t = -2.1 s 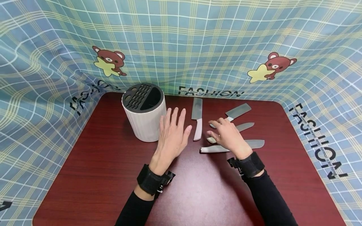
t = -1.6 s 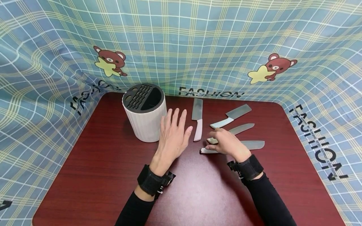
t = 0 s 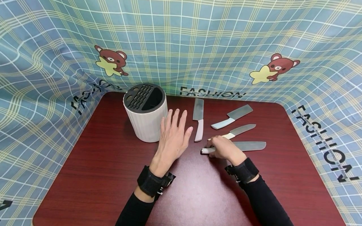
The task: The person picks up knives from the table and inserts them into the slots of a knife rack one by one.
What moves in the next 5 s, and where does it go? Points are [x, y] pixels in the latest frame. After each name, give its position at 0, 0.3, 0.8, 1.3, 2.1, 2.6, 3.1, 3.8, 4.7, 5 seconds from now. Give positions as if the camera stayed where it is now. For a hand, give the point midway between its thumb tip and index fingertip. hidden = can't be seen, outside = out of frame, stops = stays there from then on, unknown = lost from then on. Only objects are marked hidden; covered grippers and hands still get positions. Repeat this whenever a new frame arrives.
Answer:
large white-handled knife with a metal end cap: [234, 148] [234, 148] [234, 147] [238, 139] [245, 123] [251, 115] [253, 110] [239, 105] [210, 104] [202, 107]
right hand: [210, 153] [210, 154] [209, 148] [217, 136] [239, 117] [247, 108] [249, 100] [237, 96] [207, 101] [199, 106]

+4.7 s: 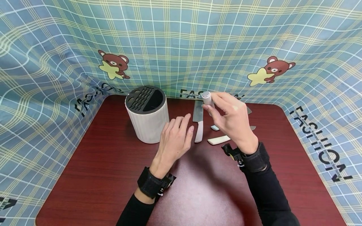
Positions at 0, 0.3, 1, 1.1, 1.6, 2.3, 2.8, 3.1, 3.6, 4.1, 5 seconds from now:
large white-handled knife with a metal end cap: [208, 104] [200, 107] [188, 114] [188, 115] [184, 121] [185, 123] [186, 122] [187, 120] [181, 110] [172, 89] [147, 61]
left hand: [191, 120] [192, 120] [190, 118] [189, 119] [187, 122] [190, 123] [189, 122] [188, 120] [185, 107] [174, 84] [147, 50]
right hand: [205, 101] [197, 106] [187, 113] [186, 114] [183, 120] [184, 123] [185, 121] [187, 118] [200, 115] [202, 115] [201, 119]

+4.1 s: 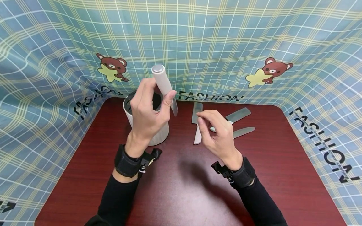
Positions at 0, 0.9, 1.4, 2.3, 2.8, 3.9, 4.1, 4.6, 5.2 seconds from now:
large white-handled knife with a metal end cap: [167, 92] [141, 64] [134, 60] [135, 61] [140, 64] [146, 72] [147, 73] [147, 74] [147, 77]
left hand: [170, 86] [142, 53] [137, 47] [140, 50] [143, 54] [148, 65] [149, 67] [149, 71] [149, 76]
right hand: [199, 117] [197, 121] [197, 121] [199, 121] [201, 122] [203, 122] stops

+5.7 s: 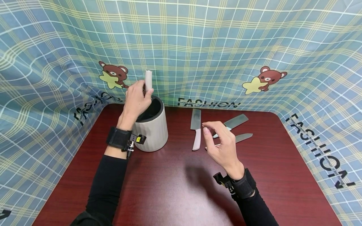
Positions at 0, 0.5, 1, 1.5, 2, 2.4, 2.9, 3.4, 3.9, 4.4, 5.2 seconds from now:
left hand: [150, 87] [150, 85] [147, 81] [145, 72] [175, 89] [193, 115] [197, 131] [197, 133] stops
right hand: [204, 127] [205, 127] [207, 127] [211, 126] [214, 126] [214, 127] [215, 129] [211, 128] [212, 135] [215, 140] [217, 145]

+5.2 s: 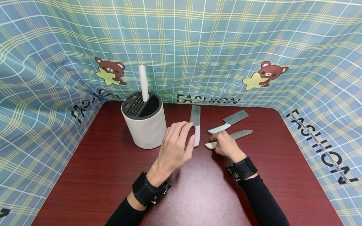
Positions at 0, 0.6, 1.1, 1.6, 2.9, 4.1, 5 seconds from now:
slim pointed knife with a cream handle: [230, 139] [229, 139] [229, 139] [229, 139] [232, 134] [232, 121] [229, 116]
right hand: [216, 143] [216, 146] [216, 145] [217, 146] [219, 133] [223, 118] [225, 111]

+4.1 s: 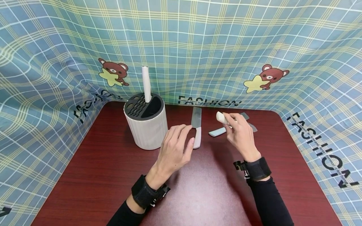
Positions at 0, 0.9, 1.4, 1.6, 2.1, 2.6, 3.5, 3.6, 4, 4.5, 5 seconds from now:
slim pointed knife with a cream handle: [234, 122] [231, 117] [226, 118] [224, 118] [219, 121] [214, 122] [201, 130] [199, 132] [195, 135] [194, 137] [190, 140]
right hand: [225, 120] [227, 113] [223, 114] [221, 116] [217, 121] [212, 123] [200, 132] [198, 133] [194, 135] [194, 137] [192, 139]

